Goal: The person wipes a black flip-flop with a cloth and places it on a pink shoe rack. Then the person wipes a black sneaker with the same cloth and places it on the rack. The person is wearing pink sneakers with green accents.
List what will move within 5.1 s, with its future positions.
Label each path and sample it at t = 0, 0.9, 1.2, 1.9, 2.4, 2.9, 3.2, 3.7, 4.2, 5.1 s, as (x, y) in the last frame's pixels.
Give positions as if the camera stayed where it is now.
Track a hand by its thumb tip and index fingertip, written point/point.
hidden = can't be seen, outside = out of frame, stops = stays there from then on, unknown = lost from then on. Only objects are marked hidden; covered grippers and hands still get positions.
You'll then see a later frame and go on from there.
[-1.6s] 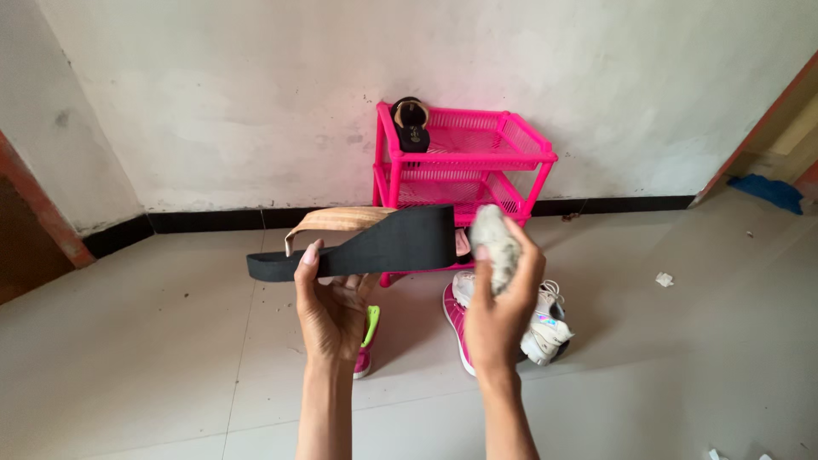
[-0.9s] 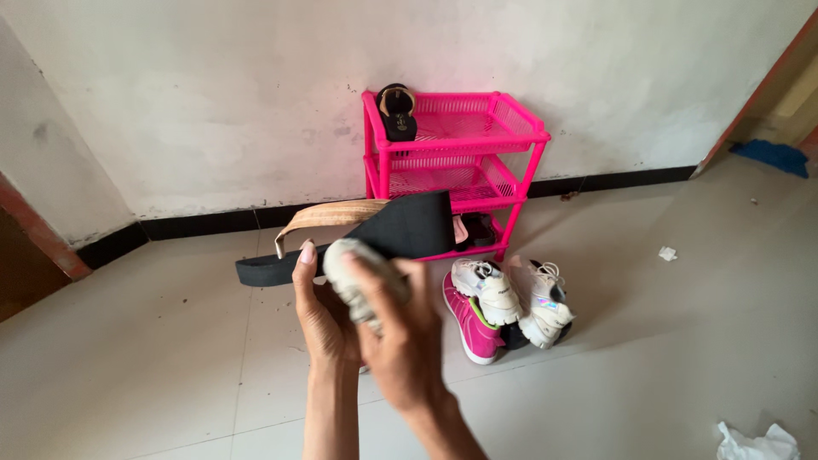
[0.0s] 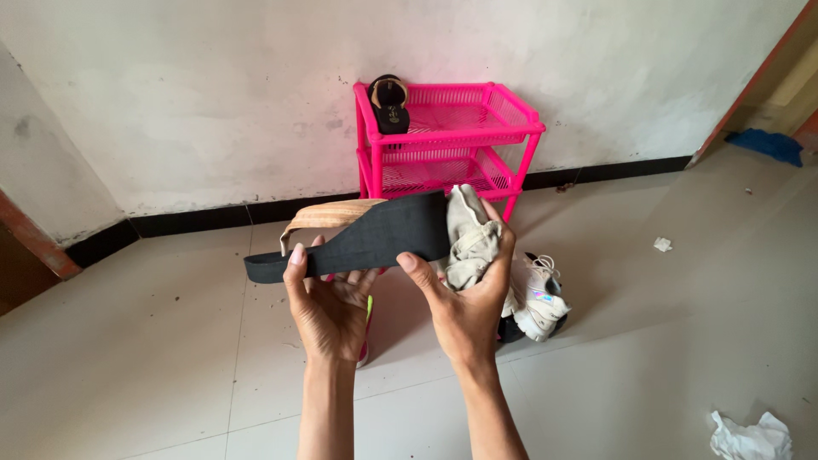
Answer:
black wedge flip-flop with tan straps: (358, 239) (378, 226) (366, 214) (386, 226) (379, 218) (374, 232) (376, 228) (372, 234) (376, 228) (351, 244)
off-white cloth: (469, 240) (424, 263) (365, 273) (436, 229) (363, 260) (464, 230) (400, 246) (438, 234) (406, 248) (396, 252)
left hand: (297, 253)/(326, 237) (381, 240)/(385, 215) (322, 247)/(362, 243) (317, 244)/(337, 213) (327, 245)/(330, 218) (307, 247)/(326, 219) (330, 255)/(334, 230) (305, 248)/(341, 233) (353, 261)/(345, 236) (380, 267)/(336, 224)
right hand: (407, 256)/(476, 200) (383, 276)/(445, 236) (339, 300)/(375, 242) (426, 237)/(452, 203) (351, 276)/(370, 228) (451, 237)/(473, 205) (387, 256)/(406, 217) (432, 247)/(448, 207) (397, 257)/(415, 220) (387, 262)/(398, 224)

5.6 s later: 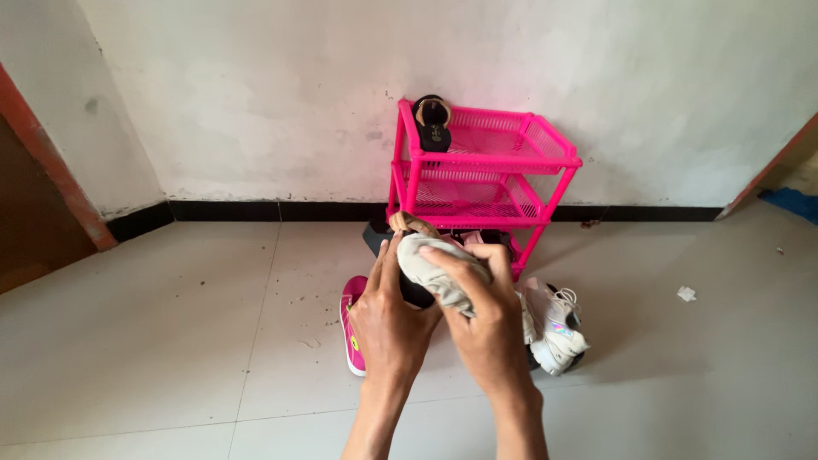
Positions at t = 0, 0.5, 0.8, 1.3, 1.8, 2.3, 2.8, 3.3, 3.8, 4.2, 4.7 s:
black wedge flip-flop with tan straps: (397, 249) (415, 257) (408, 251) (430, 234) (429, 238) (426, 227) (425, 239) (409, 236) (429, 263) (431, 245) (429, 251)
off-white cloth: (435, 270) (439, 270) (461, 265) (453, 261) (524, 258) (433, 271) (538, 256) (465, 280) (457, 268) (412, 282) (487, 259)
left hand: (442, 291)/(396, 236) (453, 292)/(407, 234) (431, 276)/(388, 227) (413, 252)/(407, 243) (370, 246)/(393, 242) (389, 256)/(387, 243) (396, 275)/(381, 243) (398, 290)/(376, 234) (412, 318)/(408, 252) (422, 301)/(402, 242) (404, 299)/(390, 241)
right hand: (435, 288)/(430, 245) (444, 293)/(441, 250) (459, 284)/(462, 243) (442, 274)/(455, 235) (510, 258)/(532, 233) (421, 287)/(432, 248) (526, 256)/(546, 232) (449, 290)/(458, 257) (453, 277)/(460, 243) (405, 298)/(412, 255) (472, 266)/(491, 233)

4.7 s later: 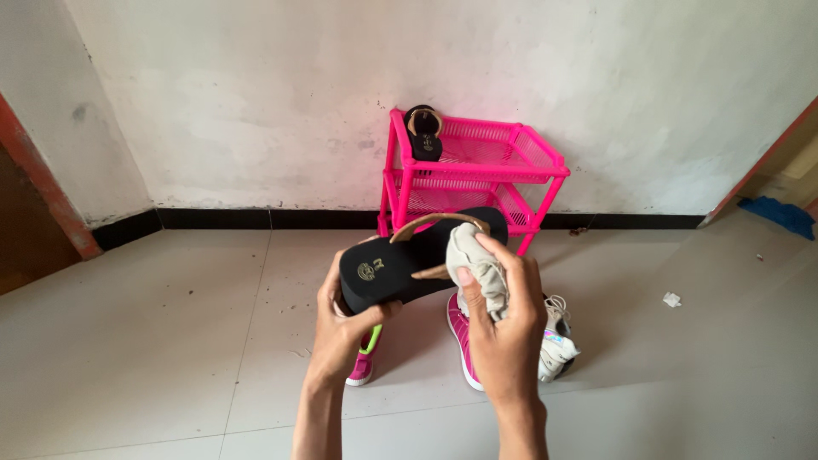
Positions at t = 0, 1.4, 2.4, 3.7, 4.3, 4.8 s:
black wedge flip-flop with tan straps: (419, 258) (392, 252) (407, 260) (411, 268) (415, 273) (425, 271)
off-white cloth: (476, 266) (474, 267) (499, 264) (530, 271) (536, 274) (538, 273)
left hand: (396, 306)/(381, 249) (351, 283)/(344, 255) (347, 276)/(356, 259) (347, 275)/(369, 263) (348, 283)/(365, 268) (366, 282)/(378, 269)
right hand: (462, 273)/(479, 241) (463, 269)/(484, 244) (487, 267)/(517, 249) (523, 266)/(529, 256) (535, 269)/(533, 264) (528, 271)/(540, 261)

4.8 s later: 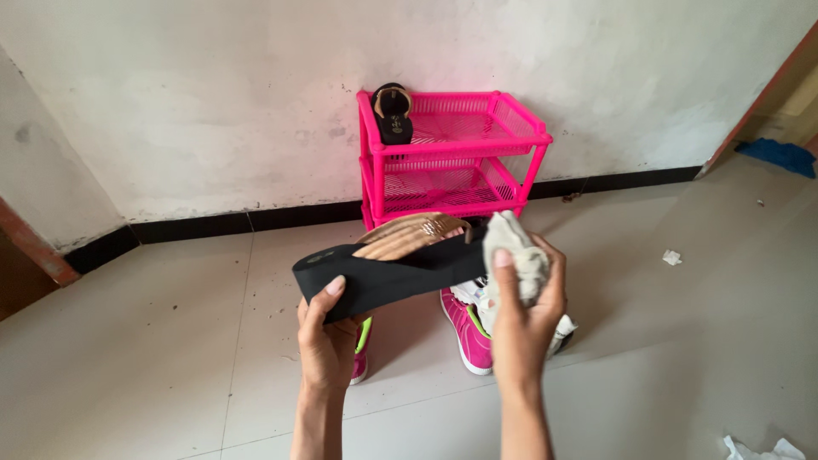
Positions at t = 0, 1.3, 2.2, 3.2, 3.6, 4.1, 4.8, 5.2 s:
black wedge flip-flop with tan straps: (396, 264) (392, 258) (409, 265) (418, 225) (446, 185) (424, 79) (421, 94) (420, 99)
off-white cloth: (515, 256) (474, 264) (444, 280) (478, 263) (491, 239) (446, 92) (432, 106) (429, 107)
left hand: (332, 283)/(346, 266) (348, 302)/(336, 267) (396, 330)/(375, 266) (434, 288)/(426, 259) (416, 284)/(405, 240) (357, 258)/(339, 228) (312, 244)/(313, 226) (329, 248)/(327, 231)
right hand: (503, 255)/(518, 241) (463, 271)/(481, 244) (438, 293)/(443, 257) (443, 263)/(461, 252) (455, 239)/(467, 227) (417, 101)/(461, 93) (412, 122)/(449, 106) (410, 122)/(445, 105)

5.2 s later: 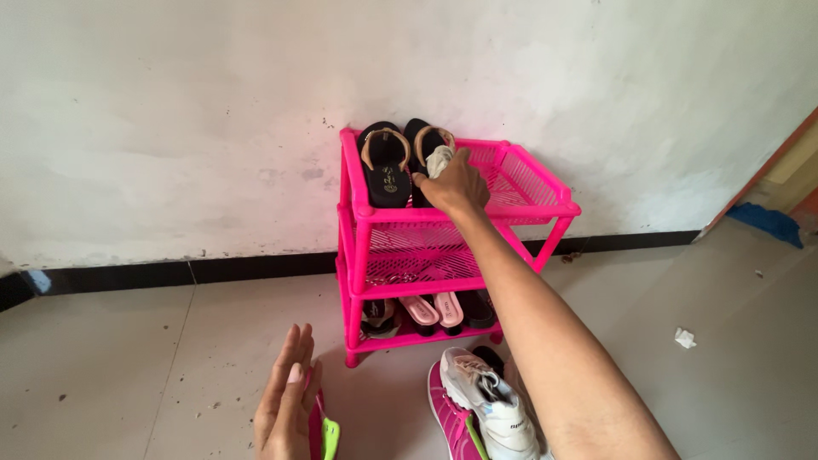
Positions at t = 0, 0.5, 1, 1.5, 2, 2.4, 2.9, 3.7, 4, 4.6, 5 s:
black wedge flip-flop with tan straps: (428, 151) (436, 178) stops
off-white cloth: (438, 161) (504, 169) (567, 414) (547, 403) (414, 412) (363, 424) (328, 426) (488, 393) (522, 404) (578, 370) (576, 380)
white chunky sneaker: (488, 401) (488, 401) (493, 395) (467, 396) outside outside stops
white chunky sneaker: (573, 431) (573, 431) (547, 404) (539, 380) (401, 372) (373, 390) (340, 395) (319, 404) stops
pink sneaker with green lining: (321, 424) (321, 424) (321, 424) (321, 424) (321, 424) (307, 421) (281, 393) (386, 400) (415, 403) (418, 444) outside
black lace-up sneaker: hidden hidden hidden (503, 394) (503, 394) (503, 394) (503, 394) (503, 394) (502, 399) (540, 388) (527, 397)
left hand: (295, 367)/(294, 331) (410, 386)/(409, 364) (514, 434)/(496, 387) (482, 446)/(486, 411) outside outside/(318, 446) (283, 437)/(279, 435) (368, 449)/(380, 442) (423, 453)/(416, 418) outside/(424, 409) (453, 451)/(430, 410)
right hand: (414, 178)/(458, 159) (493, 177)/(512, 155) (559, 433)/(564, 403) (549, 421)/(554, 383) (425, 430)/(423, 390) (393, 428)/(374, 391) (354, 438)/(342, 416) (483, 413)/(498, 391) (521, 427)/(538, 409) (576, 401)/(581, 382) (558, 415)/(540, 378)

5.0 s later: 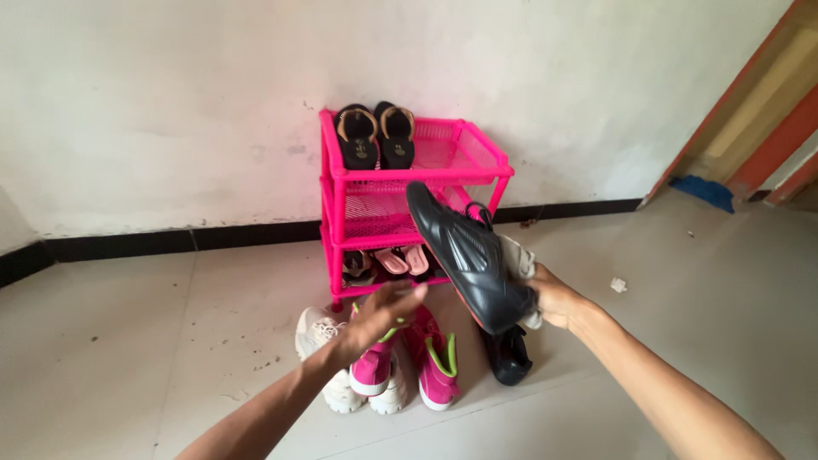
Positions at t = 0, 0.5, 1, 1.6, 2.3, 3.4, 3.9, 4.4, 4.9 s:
off-white cloth: (518, 264) (488, 260) (492, 223) (482, 272) (516, 278) (483, 296) (464, 305) (384, 336) (530, 299)
black lace-up sneaker: (469, 259) (434, 303) (403, 301) (372, 313) (391, 321) (411, 330) (395, 331) (400, 314) (393, 321)
left hand: (417, 291)/(407, 286) (339, 272)/(371, 267) (337, 296)/(344, 284) (315, 312)/(308, 305) (320, 318)/(326, 292) (344, 330)/(363, 299) (318, 331)/(340, 297) (309, 329)/(334, 298) (304, 330)/(335, 298)
right hand: (503, 288)/(493, 269) (492, 296)/(470, 253) (476, 234)/(487, 224) (470, 283)/(492, 257) (510, 290)/(545, 255) (472, 307)/(504, 273) (457, 317)/(482, 279) (397, 352)/(396, 311) (516, 305)/(548, 272)

